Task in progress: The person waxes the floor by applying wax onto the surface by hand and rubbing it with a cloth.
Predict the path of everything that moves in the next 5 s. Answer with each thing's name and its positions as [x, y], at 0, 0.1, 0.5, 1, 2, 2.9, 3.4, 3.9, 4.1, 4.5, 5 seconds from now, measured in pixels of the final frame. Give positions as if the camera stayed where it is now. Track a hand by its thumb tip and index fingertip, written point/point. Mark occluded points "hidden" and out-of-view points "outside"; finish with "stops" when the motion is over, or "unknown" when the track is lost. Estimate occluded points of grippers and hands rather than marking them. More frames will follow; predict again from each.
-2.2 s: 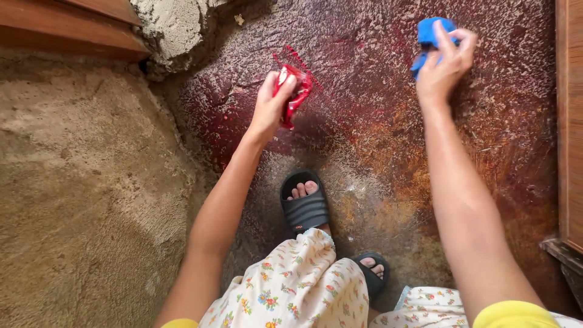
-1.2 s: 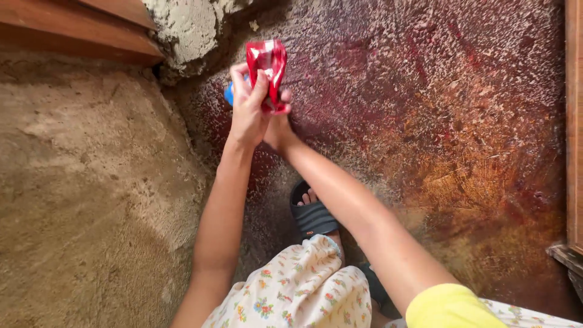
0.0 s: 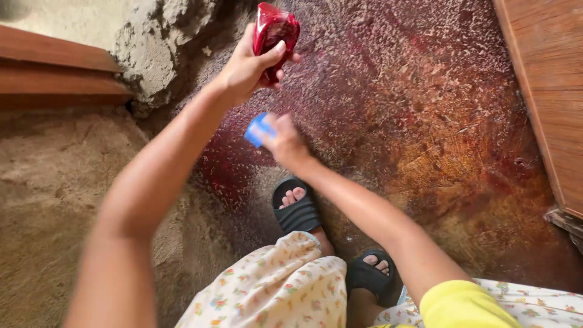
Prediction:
red wax packet: [275, 36] [277, 35] [286, 64] [334, 45] [321, 80] [321, 63] [331, 112] [319, 107] [331, 117] [350, 118] [351, 106]
blue cloth: [260, 130] [255, 136] [422, 18] [427, 23] [431, 25] [412, 35] [393, 39] [393, 45] [391, 43] [387, 43] [386, 43]
left hand: [278, 42]/[274, 28] [287, 41]/[279, 27] [285, 79]/[276, 67] [309, 40]/[317, 32] [304, 72]/[310, 70] [301, 61]/[311, 52] [310, 110]/[323, 108] [300, 102]/[313, 96] [307, 106]/[323, 104] [335, 106]/[344, 106] [335, 98]/[347, 96]
right hand: [266, 137]/[258, 129] [260, 131]/[258, 124] [427, 23]/[417, 5] [431, 36]/[428, 4] [432, 34]/[430, 5] [417, 42]/[412, 15] [396, 48]/[393, 20] [397, 53]/[394, 24] [395, 55]/[391, 26] [392, 52]/[389, 25] [389, 54]/[385, 28]

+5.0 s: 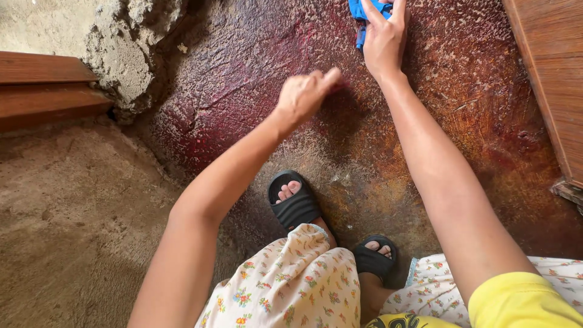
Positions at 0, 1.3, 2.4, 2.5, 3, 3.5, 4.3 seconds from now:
red wax packet: [336, 87] [130, 132] [145, 111] [146, 117] [217, 84] [341, 54] outside
blue cloth: [366, 13] [302, 22] [247, 122] [332, 63] [242, 129] [471, 33] [474, 44]
left hand: [318, 80]/[330, 76] [135, 128]/[124, 137] [149, 110]/[134, 120] [150, 117]/[138, 124] [226, 85]/[207, 82] [325, 55]/[326, 48] outside
right hand: [371, 24]/outside [307, 26]/[309, 23] [257, 128]/[239, 128] [343, 72]/[341, 61] [253, 135]/[235, 133] [470, 45]/[477, 16] [469, 60]/[479, 24]

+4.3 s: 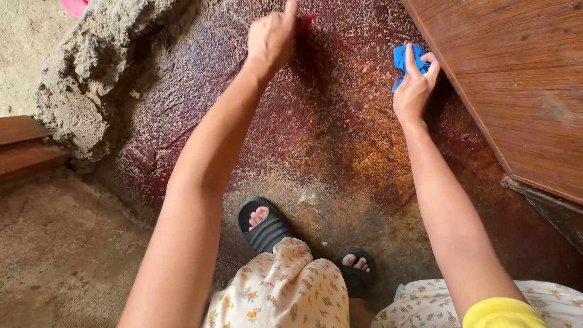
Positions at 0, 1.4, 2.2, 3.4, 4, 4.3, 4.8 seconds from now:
red wax packet: [304, 23] [275, 4] [280, 23] [279, 27] [286, 32] [311, 65] [230, 11]
left hand: [283, 17]/[289, 14] [251, 13]/[258, 7] [256, 25]/[264, 19] [265, 37]/[263, 21] [268, 35]/[273, 27] [287, 59]/[291, 58] [217, 22]/[223, 0]

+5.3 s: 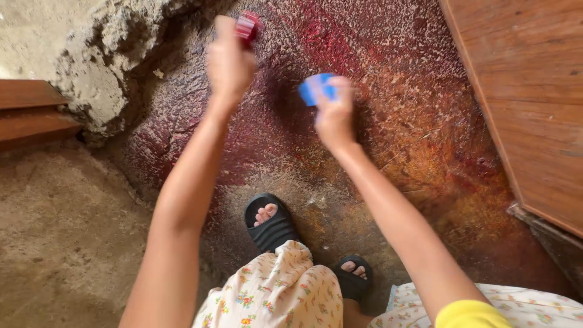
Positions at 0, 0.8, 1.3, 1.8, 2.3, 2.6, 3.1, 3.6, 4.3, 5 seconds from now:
red wax packet: [246, 29] [145, 84] [112, 123] [172, 101] [225, 91] [180, 101] [132, 160] [133, 261] [215, 238] [290, 212]
blue cloth: [318, 89] [191, 64] outside [394, 17] [243, 123] [420, 41] [220, 166] [345, 134] [317, 188] [329, 203]
left hand: [243, 43]/[239, 37] [149, 80]/[130, 92] [118, 121]/[100, 130] [182, 104]/[162, 105] [226, 102]/[210, 91] [190, 105]/[171, 105] [131, 149]/[127, 150] [109, 273]/[136, 254] [216, 239]/[213, 234] [282, 219]/[282, 211]
right hand: [326, 89]/[325, 87] [209, 57]/[184, 49] [277, 6]/[280, 2] [396, 9]/[398, 16] [255, 125]/[234, 118] [416, 36]/[425, 32] [244, 163]/[216, 157] [348, 141]/[338, 124] [328, 190]/[308, 178] [334, 205]/[324, 199]

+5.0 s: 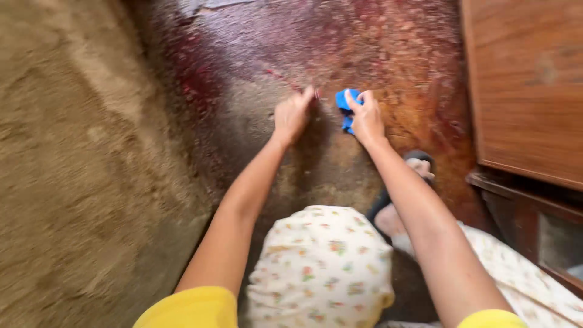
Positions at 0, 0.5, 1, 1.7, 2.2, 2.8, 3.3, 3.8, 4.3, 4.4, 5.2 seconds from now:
red wax packet: [315, 96] [264, 68] [251, 75] [240, 83] [297, 125] [267, 111] [225, 88] [276, 133] [237, 114] [265, 131] [254, 138]
left hand: [305, 103]/[309, 91] [259, 80]/[260, 68] [244, 80]/[246, 76] [237, 87]/[240, 84] [286, 129]/[293, 126] [253, 114]/[263, 110] [223, 92]/[225, 93] [272, 137]/[272, 135] [229, 116]/[233, 114] [251, 133]/[262, 132] [249, 139]/[251, 141]
right hand: [352, 109]/[345, 99] [361, 119]/[350, 96] [359, 122]/[351, 101] stops

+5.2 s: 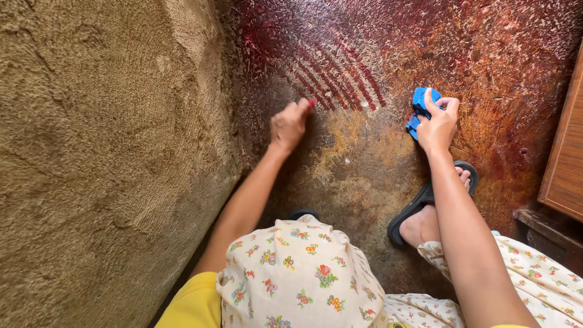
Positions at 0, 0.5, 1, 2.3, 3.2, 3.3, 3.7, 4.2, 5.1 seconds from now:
red wax packet: [312, 105] [267, 58] [297, 106] [263, 69] [269, 61] [271, 61] [274, 63] [279, 69] [289, 72]
blue cloth: [424, 107] [425, 106] [426, 102] [278, 53] [327, 89] [329, 103] [370, 65] [341, 23] [388, 103]
left hand: [307, 105]/[307, 108] [269, 58]/[266, 61] [295, 105]/[292, 106] [267, 64]/[261, 68] [273, 58]/[267, 62] [275, 59]/[269, 63] [279, 60]/[272, 63] [285, 67]/[278, 68] [293, 70]/[288, 71]
right hand: [421, 118]/[425, 93] [421, 118]/[425, 92] [424, 113]/[444, 89] [280, 65]/[284, 59] [326, 98]/[312, 84] [339, 117]/[320, 104] [377, 78]/[362, 58] [344, 36]/[333, 14] [388, 118]/[385, 95]

